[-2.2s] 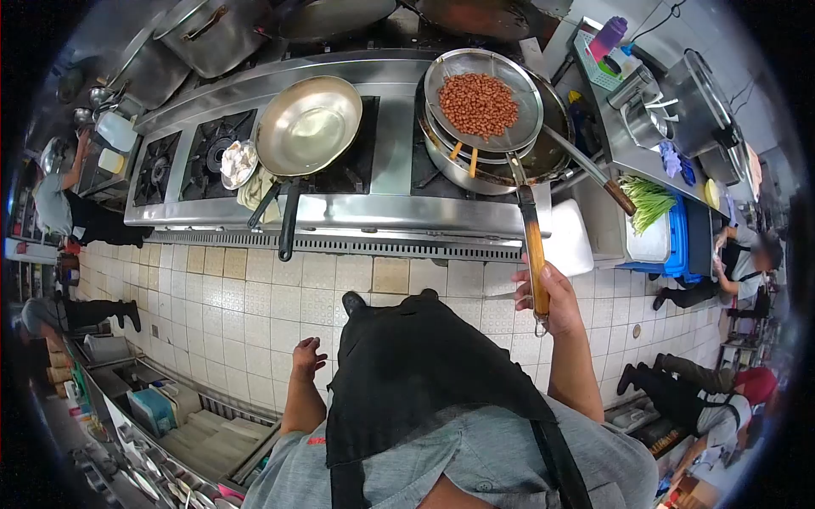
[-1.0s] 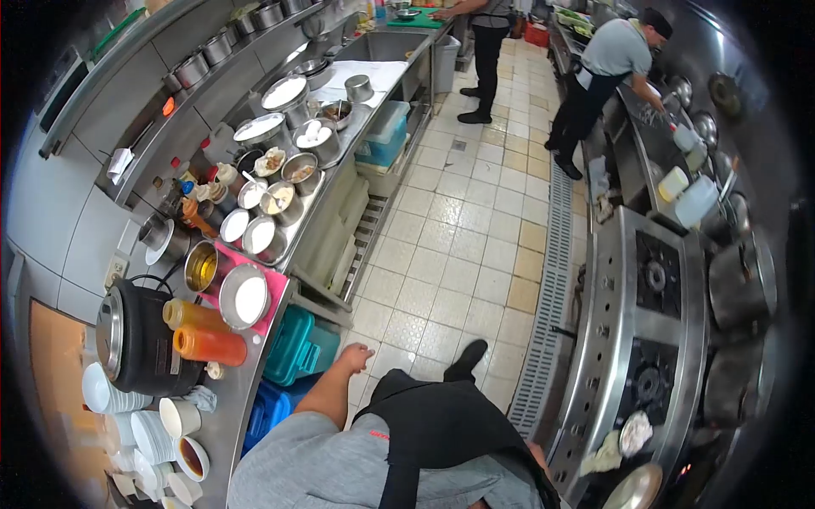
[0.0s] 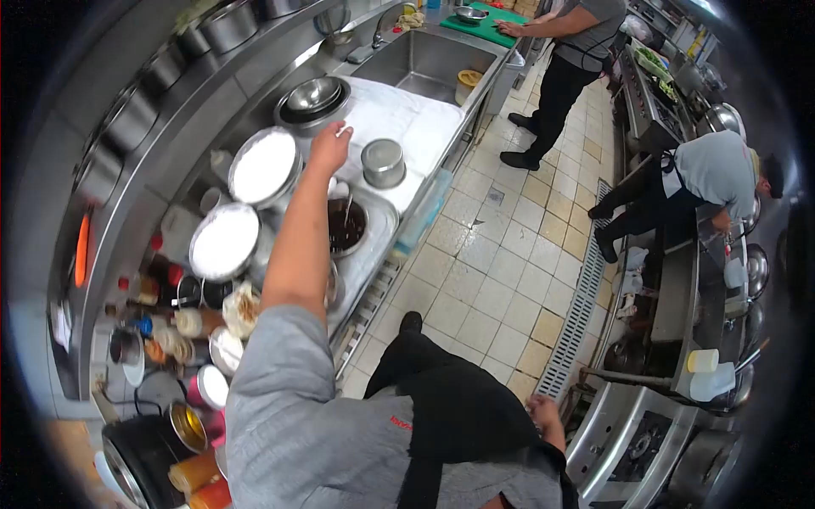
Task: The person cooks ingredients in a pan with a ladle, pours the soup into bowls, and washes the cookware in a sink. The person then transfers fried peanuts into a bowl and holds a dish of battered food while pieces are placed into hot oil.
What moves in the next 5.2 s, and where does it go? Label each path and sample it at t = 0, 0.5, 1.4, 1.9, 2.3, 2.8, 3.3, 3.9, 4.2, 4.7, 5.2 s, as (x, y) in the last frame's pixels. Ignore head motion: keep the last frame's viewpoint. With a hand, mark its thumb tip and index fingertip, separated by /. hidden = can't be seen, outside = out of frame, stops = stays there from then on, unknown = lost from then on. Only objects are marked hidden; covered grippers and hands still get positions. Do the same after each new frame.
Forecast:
perforated steel colander bowl: (313, 106) (314, 98) (483, 127) outside outside outside outside outside outside outside outside
left hand: (350, 130)/(343, 126) (331, 102)/(327, 104) (438, 94)/(439, 87) outside outside outside outside outside outside outside outside
right hand: (529, 397)/(533, 395) (502, 434)/(503, 435) (490, 451)/(490, 453) outside outside outside outside outside unknown

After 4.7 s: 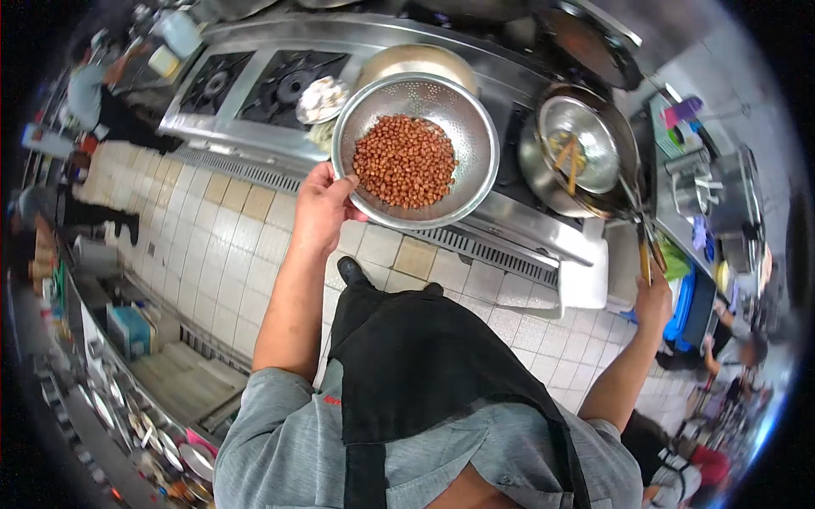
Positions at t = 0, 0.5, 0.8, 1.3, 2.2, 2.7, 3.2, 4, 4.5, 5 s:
mesh skimmer with wooden handle: (624, 165) (572, 130) (572, 130) hidden hidden hidden hidden hidden hidden hidden
perforated steel colander bowl: (415, 151) (220, 218) (172, 228) (121, 215) (85, 178) (73, 165) (74, 144) (65, 146) (62, 149) (66, 140)
left hand: (351, 175)/(351, 174) (183, 260)/(183, 261) (145, 262)/(146, 268) (98, 254)/(102, 255) (120, 260)/(123, 264) (128, 256)/(130, 259) (97, 221)/(99, 224) (82, 205)/(83, 206) (79, 195)/(80, 196) (60, 199)/(60, 199)
right hand: (643, 279)/(656, 260) (252, 212)/(264, 192) (181, 211)/(187, 209) (116, 192)/(118, 190) (81, 164)/(82, 162) (70, 156)/(71, 155) (73, 137)/(74, 136) (64, 140)/(65, 139) (61, 143)/(62, 142) (65, 137)/(66, 136)

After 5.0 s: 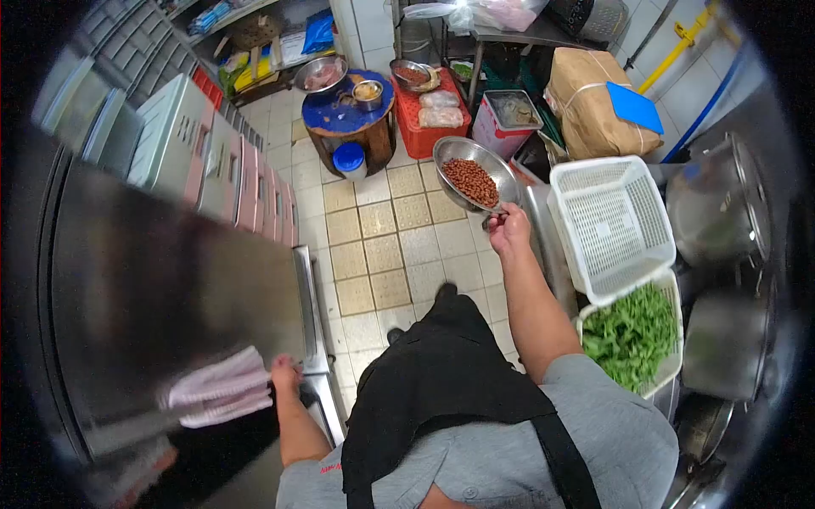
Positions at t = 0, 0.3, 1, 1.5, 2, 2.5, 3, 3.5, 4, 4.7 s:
perforated steel colander bowl: (475, 174) (468, 114) (445, 76) (436, 72) (438, 75) (436, 71) (436, 71) (436, 71) hidden hidden
left hand: (287, 356)/(288, 356) (317, 260)/(317, 263) (297, 145)/(299, 151) (325, 180)/(326, 186) (334, 159)/(333, 165) (325, 150)/(324, 153) (332, 118)/(332, 121) (439, 213)/(439, 212) (526, 425)/(527, 419) outside
right hand: (502, 202)/(506, 204) (486, 128)/(489, 132) (453, 80)/(453, 82) (442, 78)/(442, 79) (448, 80)/(442, 89) (437, 127)/(441, 132) (439, 246)/(439, 256) (400, 363)/(396, 366) (370, 421)/(365, 417) outside

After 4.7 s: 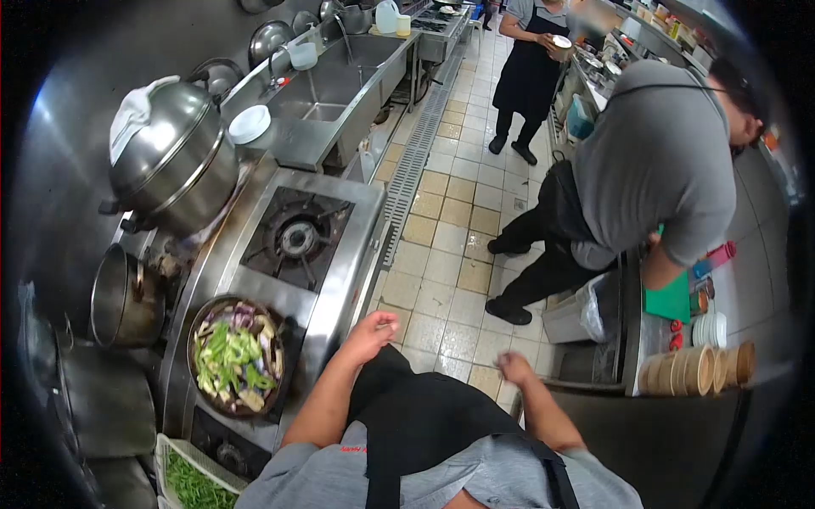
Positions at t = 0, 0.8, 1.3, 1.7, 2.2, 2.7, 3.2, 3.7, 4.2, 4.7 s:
left hand: (398, 327)/(396, 321) (417, 123)/(417, 126) (399, 105)/(396, 110) (449, 39)/(449, 42) (444, 41)/(442, 44) (484, 18)/(483, 19) (493, 17)/(491, 19) (487, 13)/(482, 16) (471, 16)/(467, 20) (467, 17)/(466, 18)
right hand: (495, 363)/(499, 362) (492, 186)/(493, 192) (460, 82)/(463, 85) (483, 70)/(486, 75) (492, 53)/(495, 57) (522, 81)/(523, 83) (534, 56)/(533, 56) (527, 48)/(528, 49) (535, 36)/(536, 38) (504, 6)/(504, 9)

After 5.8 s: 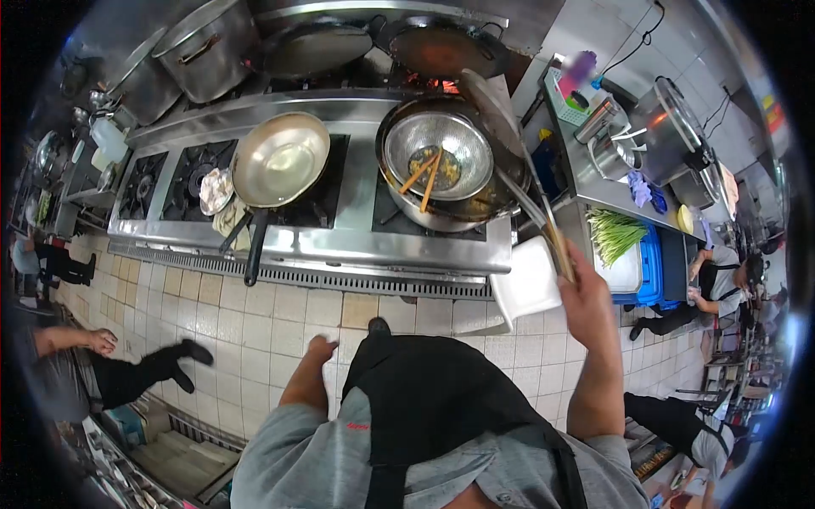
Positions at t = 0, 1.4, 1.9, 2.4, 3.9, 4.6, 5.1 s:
mesh skimmer with wooden handle: (492, 115) (438, 44) (442, 41) (478, 54) (441, 46) (463, 39) (488, 34)
left hand: (341, 346)/(329, 345) (349, 357)/(344, 360) (355, 366)/(349, 368) (348, 326)/(341, 329) (353, 360)/(346, 364) (351, 353)/(342, 355) (346, 338)/(338, 341)
right hand: (565, 277)/(571, 241) (498, 100)/(497, 88) (520, 107)/(512, 96) (593, 186)/(585, 158) (495, 101)/(494, 90) (565, 139)/(557, 118) (596, 168)/(593, 136)

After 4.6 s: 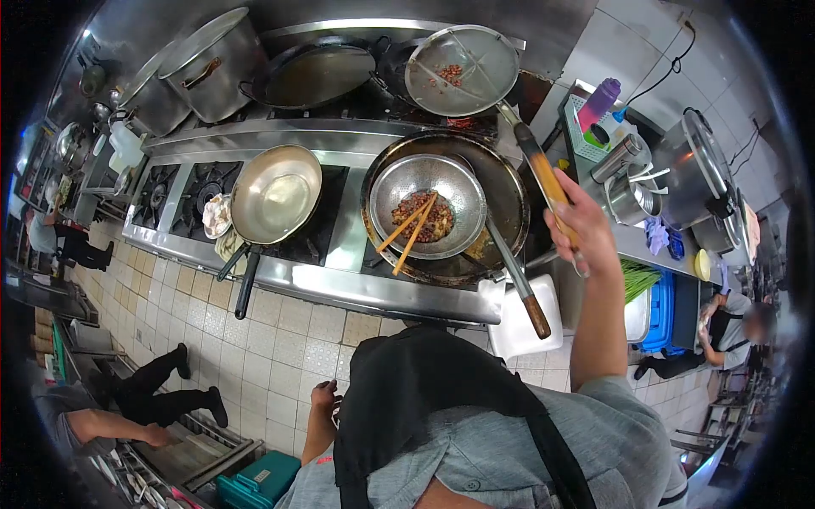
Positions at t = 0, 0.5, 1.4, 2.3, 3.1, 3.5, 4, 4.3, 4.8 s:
mesh skimmer with wooden handle: (462, 71) (489, 66) (445, 74) (526, 55) (444, 76) (492, 50) (488, 72) (460, 84) (462, 74)
left hand: (337, 380)/(330, 380) (333, 366)/(327, 366) (344, 396)/(342, 399) (341, 388)/(336, 388) (343, 386)/(336, 387) (342, 386)/(337, 387) (341, 387)/(336, 388) (344, 389)/(338, 391) (344, 383)/(338, 383)
right hand: (559, 208)/(556, 175) (590, 245)/(596, 202) (501, 153)/(504, 134) (560, 149)/(567, 125) (521, 156)/(516, 138) (553, 144)/(553, 122) (547, 156)/(548, 131) (540, 165)/(534, 146) (551, 184)/(545, 158)

